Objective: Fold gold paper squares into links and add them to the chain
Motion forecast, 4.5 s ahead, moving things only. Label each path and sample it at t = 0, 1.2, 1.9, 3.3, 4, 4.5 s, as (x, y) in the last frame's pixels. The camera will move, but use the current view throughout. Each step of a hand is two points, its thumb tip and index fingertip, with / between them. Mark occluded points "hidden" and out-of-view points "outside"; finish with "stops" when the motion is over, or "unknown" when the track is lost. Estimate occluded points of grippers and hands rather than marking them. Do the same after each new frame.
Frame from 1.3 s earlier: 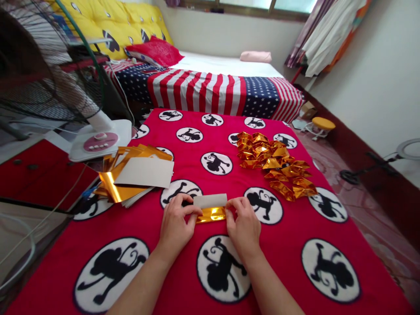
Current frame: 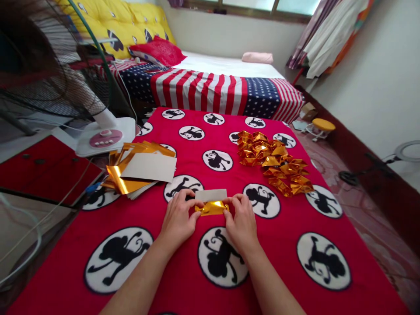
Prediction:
gold foil paper square with grey back: (211, 202) (211, 202) (213, 194) (214, 196) (212, 194) (212, 192)
left hand: (197, 210)/(203, 206) (197, 210)/(202, 205) (233, 234)/(231, 202) (206, 197)/(212, 195) (206, 207)/(217, 201) (209, 206)/(215, 205)
right hand: (228, 210)/(224, 203) (211, 233)/(221, 203) (215, 225)/(220, 201) (226, 214)/(218, 199) (226, 211)/(217, 202) (222, 208)/(216, 207)

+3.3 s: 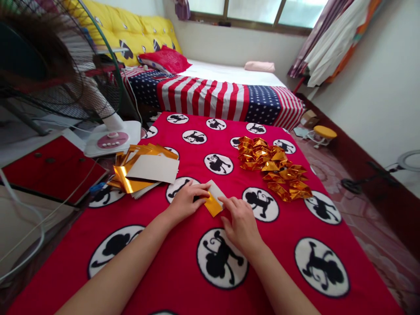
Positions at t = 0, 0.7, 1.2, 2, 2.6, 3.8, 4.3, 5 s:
left hand: (206, 199)/(212, 197) (206, 209)/(216, 203) (209, 207)/(215, 207) (211, 208)/(214, 208) (213, 209)/(215, 209) (211, 205)/(212, 210) stops
right hand: (225, 216)/(218, 201) (225, 214)/(217, 204) (221, 210)/(216, 208) (222, 212)/(221, 214) stops

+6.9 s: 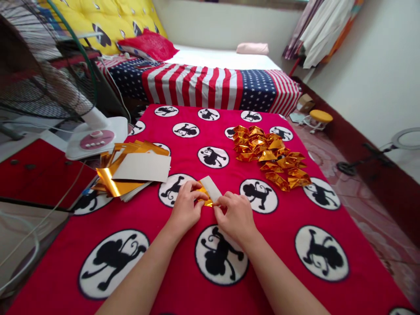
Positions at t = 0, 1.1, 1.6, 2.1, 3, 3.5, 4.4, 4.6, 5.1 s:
left hand: (202, 200)/(208, 201) (202, 199)/(209, 202) (209, 205)/(215, 204) (210, 201)/(213, 202) stops
right hand: (217, 206)/(215, 208) (219, 204)/(218, 200) (227, 196)/(221, 187) (228, 205)/(220, 199) (218, 199)/(215, 201) (218, 199)/(216, 196) stops

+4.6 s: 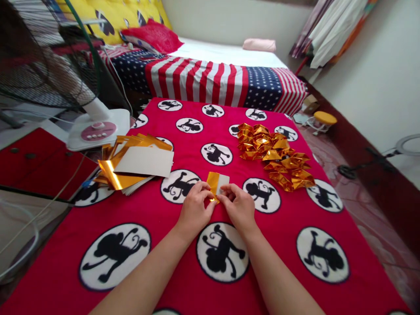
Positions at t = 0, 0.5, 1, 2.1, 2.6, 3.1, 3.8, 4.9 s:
right hand: (221, 195)/(221, 190) (221, 195)/(220, 190) (220, 195)/(220, 191) (222, 193)/(225, 189) (227, 190)/(227, 191) (224, 198)/(221, 200) stops

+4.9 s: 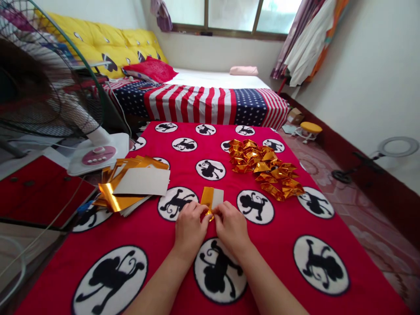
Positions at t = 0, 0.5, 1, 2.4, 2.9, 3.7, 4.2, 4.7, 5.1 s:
gold foil paper square with grey back: (211, 201) (212, 202) (218, 216) (217, 219) (216, 218) (213, 214) (207, 208) (203, 202) (204, 205)
left hand: (208, 213)/(209, 212) (209, 214)/(212, 215) (204, 206)/(205, 205) (209, 207)/(210, 207) (208, 206)/(209, 208) (216, 231)/(217, 215) (202, 223)/(214, 217) (196, 213)/(203, 210) (196, 218)/(201, 219)
right hand: (219, 213)/(215, 215) (206, 191)/(207, 183) (233, 210)/(230, 207) (218, 202)/(218, 204) (228, 208)/(223, 208) (230, 223)/(221, 221) (230, 227)/(216, 218) (215, 213)/(205, 210) (208, 217)/(204, 219)

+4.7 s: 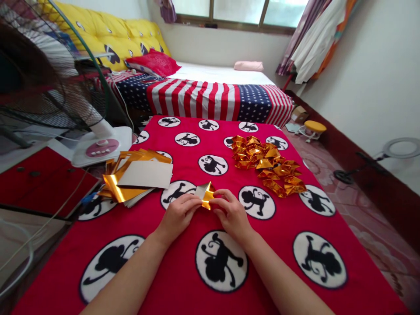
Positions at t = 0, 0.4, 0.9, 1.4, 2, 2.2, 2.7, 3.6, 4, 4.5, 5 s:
left hand: (199, 205)/(205, 204) (198, 211)/(203, 211) (200, 209)/(201, 212) (200, 208)/(200, 212) (199, 207)/(199, 211) (199, 207)/(198, 212) (198, 207)/(198, 212) (197, 206)/(206, 205) (196, 208)/(206, 207) (188, 204)/(202, 203) (197, 207)/(204, 209)
right hand: (217, 207)/(207, 204) (210, 210)/(206, 212) (208, 205)/(205, 206) (210, 204)/(209, 202) (209, 203)/(210, 204) (209, 203)/(210, 204) (209, 202)/(210, 203) (209, 202)/(210, 202) (215, 196)/(211, 198) (212, 202)/(204, 206) (209, 202)/(206, 202)

